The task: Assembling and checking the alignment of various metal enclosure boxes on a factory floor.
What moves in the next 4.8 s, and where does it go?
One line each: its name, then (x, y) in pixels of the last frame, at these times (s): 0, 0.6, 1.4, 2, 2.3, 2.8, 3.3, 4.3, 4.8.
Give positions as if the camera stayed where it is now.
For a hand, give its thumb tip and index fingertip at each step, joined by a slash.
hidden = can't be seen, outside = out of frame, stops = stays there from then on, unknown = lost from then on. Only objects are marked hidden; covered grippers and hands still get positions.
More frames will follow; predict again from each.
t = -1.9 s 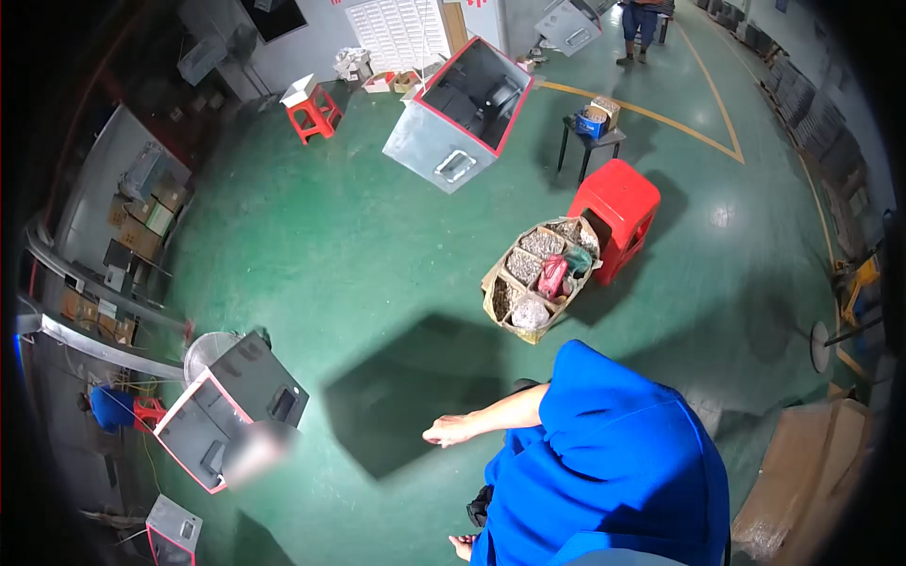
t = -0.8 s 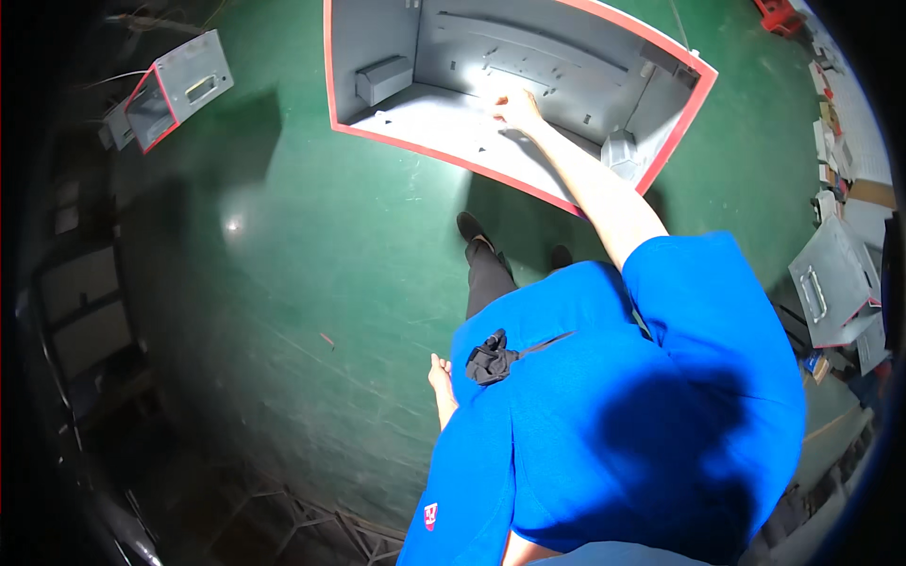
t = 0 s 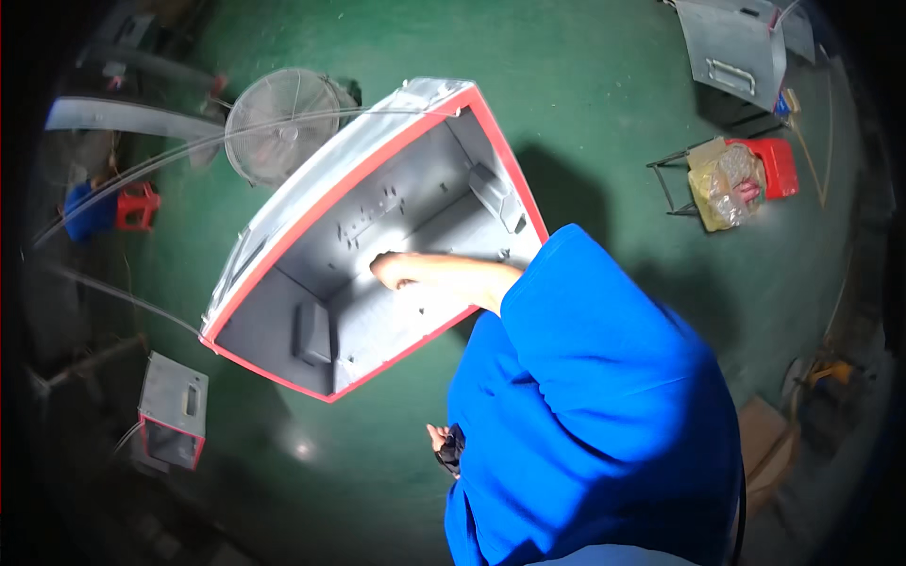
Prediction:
handful of small white plugs: hidden (395, 418) (408, 386) (482, 329) (503, 312) (503, 321) (502, 333) (500, 337) (543, 349)
small white plug: hidden hidden hidden (475, 328) (508, 277) (497, 222) (507, 271) (522, 306) (522, 306)
left hand: (424, 424)/(439, 437) (358, 402)/(376, 417) (371, 395)/(363, 360) (433, 331)/(433, 271) (465, 313)/(459, 263) (475, 317)/(459, 276) (474, 330)/(464, 292) (465, 344)/(461, 306) (503, 341)/(514, 327)
right hand: (401, 286)/(396, 281) (394, 295)/(394, 294) (385, 296)/(380, 280) (486, 303)/(486, 289) (512, 269)/(510, 258) (493, 215)/(492, 213) (508, 259)/(508, 255) (511, 326)/(505, 319) (538, 343)/(525, 340)

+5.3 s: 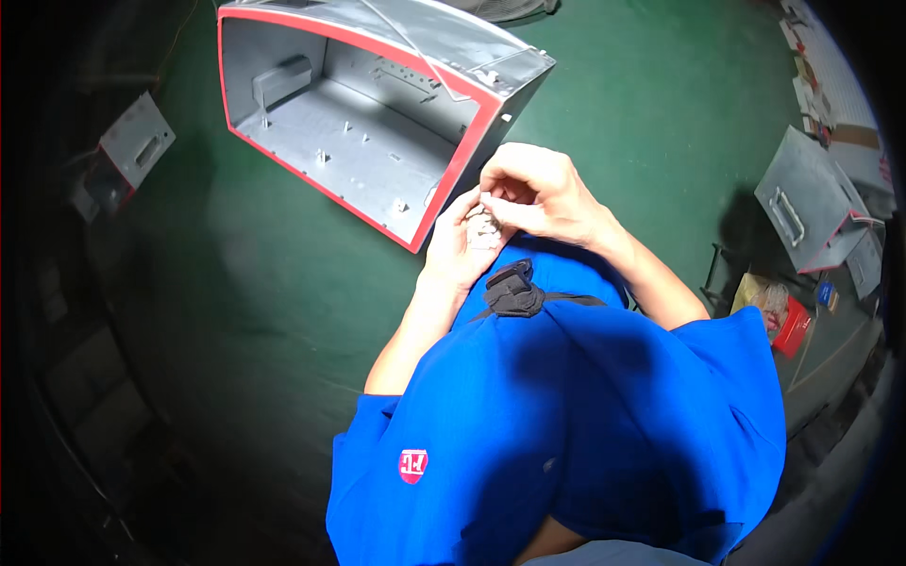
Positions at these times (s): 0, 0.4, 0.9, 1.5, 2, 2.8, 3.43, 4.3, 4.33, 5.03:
handful of small white plugs: (484, 229) (405, 227) (407, 222) (583, 195) (709, 187) (775, 206) (788, 170) (820, 178) (820, 178) (809, 179)
grey metal enclosure with red rim: (375, 113) (375, 113) (378, 85) (380, 75) (352, 88) (352, 88) hidden hidden hidden hidden
small white plug: (484, 198) (509, 137) (500, 146) (508, 142) (604, 137) hidden hidden hidden hidden hidden
left hand: (470, 186)/(495, 183) (403, 177)/(427, 161) (413, 176)/(434, 158) (389, 180)/(400, 156) (711, 148)/(729, 139) (785, 191)/(789, 197) (796, 162)/(796, 175) (826, 166)/(829, 185) (826, 166)/(829, 186) (814, 170)/(817, 188)
right hand: (492, 201)/(495, 189) (494, 143)/(503, 139) (483, 142)/(492, 138) (473, 140)/(481, 143) (758, 217)/(762, 209) (784, 214)/(788, 211) (823, 224)/(824, 227) (835, 220)/(838, 227) (836, 218)/(840, 225) (828, 220)/(835, 225)

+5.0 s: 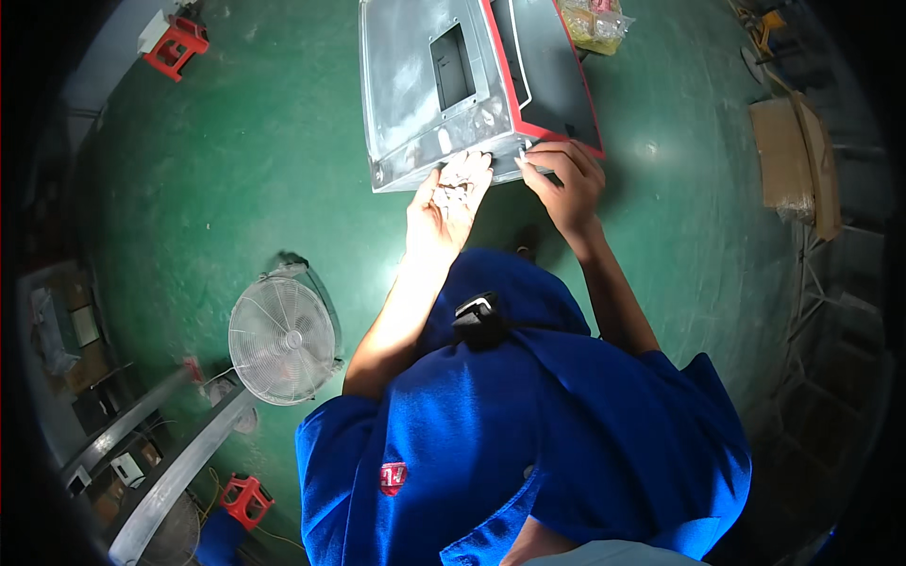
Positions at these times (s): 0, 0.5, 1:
left hand: (432, 169)/(461, 152) (436, 175)/(457, 169) (439, 180)/(458, 174)

